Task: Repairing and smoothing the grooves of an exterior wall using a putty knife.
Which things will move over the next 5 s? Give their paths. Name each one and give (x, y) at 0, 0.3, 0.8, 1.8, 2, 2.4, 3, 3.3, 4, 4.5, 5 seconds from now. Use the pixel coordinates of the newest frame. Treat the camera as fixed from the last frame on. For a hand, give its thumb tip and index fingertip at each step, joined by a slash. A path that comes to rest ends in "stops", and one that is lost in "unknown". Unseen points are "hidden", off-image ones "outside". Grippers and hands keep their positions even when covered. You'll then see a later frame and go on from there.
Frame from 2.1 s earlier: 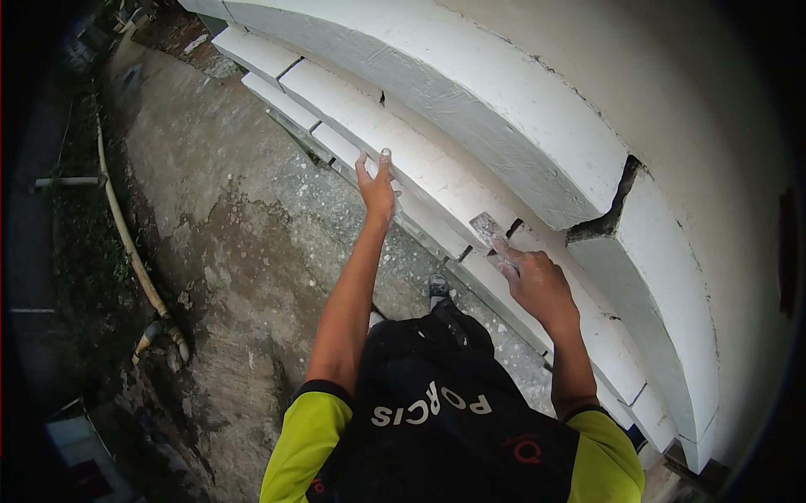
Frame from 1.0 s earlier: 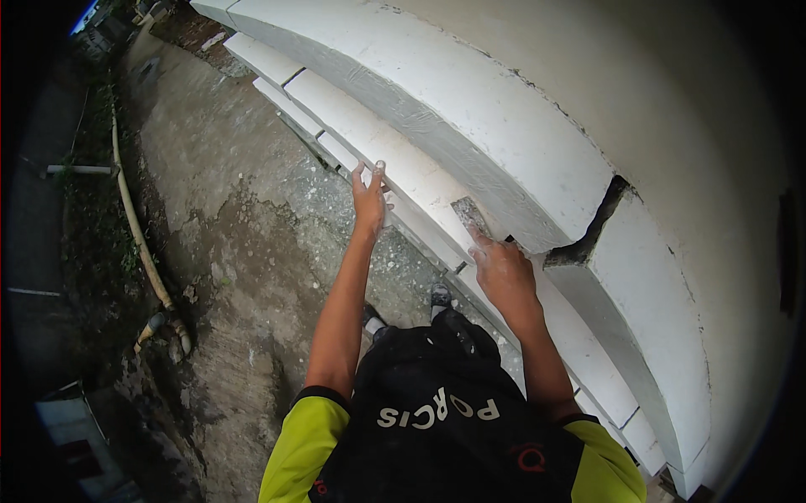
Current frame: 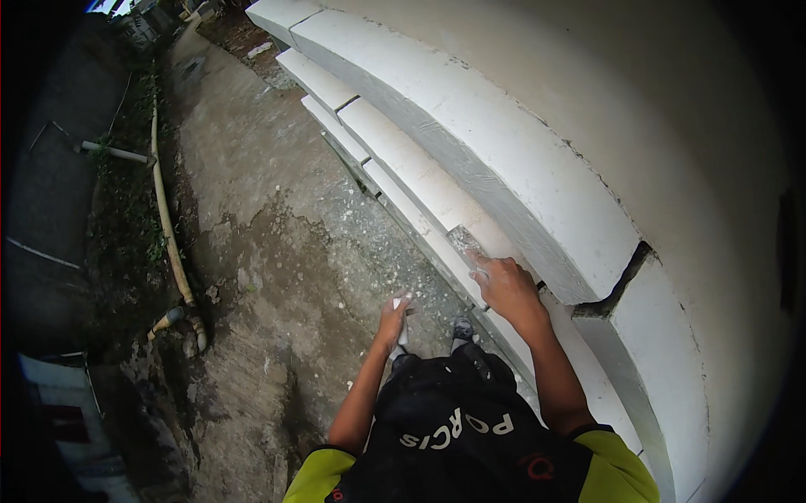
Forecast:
metal putty knife: (471, 251) (476, 233) (491, 234) (522, 296) (522, 284) (512, 276) (454, 208) (472, 233) (491, 230) (470, 204) (463, 210)
short white PVC pipe: (402, 324) (387, 340) (401, 332) (444, 289) (457, 278) (461, 272) (408, 332) (394, 339) (394, 330) stops
left hand: (405, 299)/(405, 291) (385, 317)/(386, 310) (402, 309)/(402, 302) (445, 258)/(434, 244) (463, 246)/(438, 233) (473, 247)/(438, 232) (424, 322)/(419, 314) (411, 327)/(405, 322) (406, 315)/(401, 309) (414, 313)/(411, 305) (412, 313)/(409, 308)
right hand: (476, 277)/(472, 255) (479, 261)/(474, 237) (490, 259)/(488, 235) (527, 329)/(524, 300) (522, 314)/(521, 288) (513, 303)/(510, 280) (464, 233)/(458, 212) (480, 250)/(472, 230) (495, 250)/(489, 229) (474, 225)/(470, 204) (475, 236)/(469, 216)

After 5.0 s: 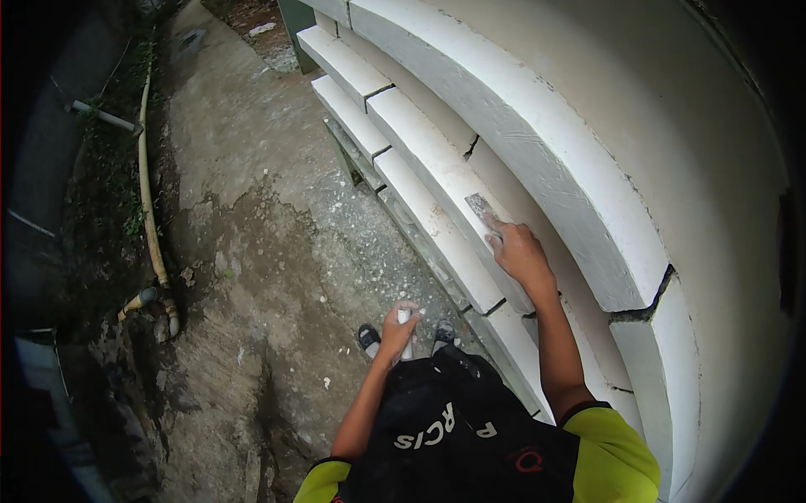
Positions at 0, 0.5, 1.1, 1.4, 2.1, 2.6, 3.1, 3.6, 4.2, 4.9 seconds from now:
metal putty knife: (486, 216) (491, 239) (503, 333) (539, 365) (556, 353) (553, 342) (553, 337) (560, 336) (562, 343) (572, 357)
short white PVC pipe: (405, 328) (411, 328) (491, 335) (526, 354) (541, 345) (537, 338) (537, 329) (543, 333) (543, 339) (555, 346)
left hand: (420, 314)/(416, 308) (427, 317)/(422, 306) (487, 318)/(494, 300) (525, 317)/(540, 294) (462, 190)/(438, 151) (489, 234)/(455, 166) (473, 206)/(438, 158) (426, 138)/(408, 110) (427, 138)/(410, 111) (419, 155)/(389, 144)
right hand: (495, 243)/(490, 223) (491, 266)/(490, 242) (482, 360)/(507, 325) (512, 374)/(539, 355) (527, 364)/(551, 345) (524, 357)/(546, 335) (524, 352)/(546, 329) (527, 354)/(548, 333) (531, 360)/(553, 340) (540, 366)/(561, 347)

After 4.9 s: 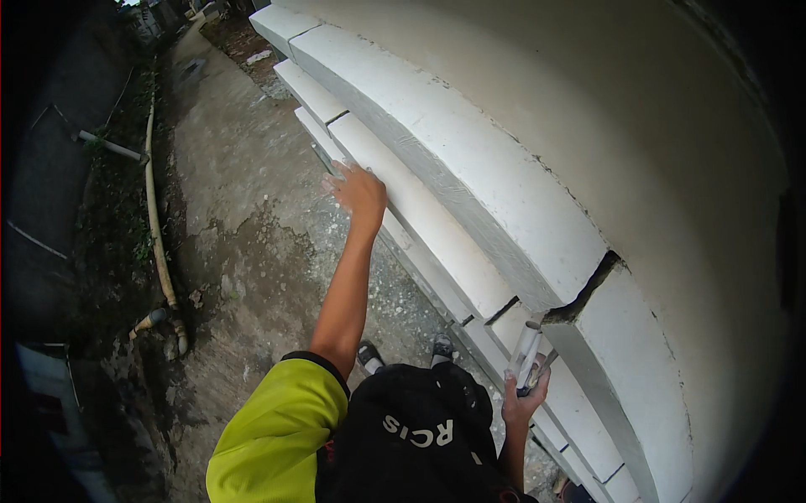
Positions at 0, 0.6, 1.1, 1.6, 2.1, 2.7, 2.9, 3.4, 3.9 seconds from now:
metal putty knife: (544, 365) (545, 380) (540, 386) (538, 385) (538, 374) (539, 364) stops
short white PVC pipe: (525, 353) (529, 365) (523, 371) (519, 372) (519, 362) (521, 349) (525, 348) (523, 347) (518, 353)
left hand: (377, 173)/(350, 165) (514, 340)/(502, 300) (508, 341)/(505, 297) (495, 333)/(503, 294) (462, 291)/(469, 253) (457, 295)/(470, 254) (437, 287)/(462, 256) (412, 257)/(431, 230) (357, 168)/(356, 144)
right hand: (508, 375)/(532, 354) (508, 386)/(535, 366) (502, 390)/(532, 377) (498, 390)/(528, 377) (499, 383)/(526, 366) (504, 373)/(530, 352) (509, 369)/(535, 347) (507, 368)/(533, 348) (501, 374)/(528, 357)

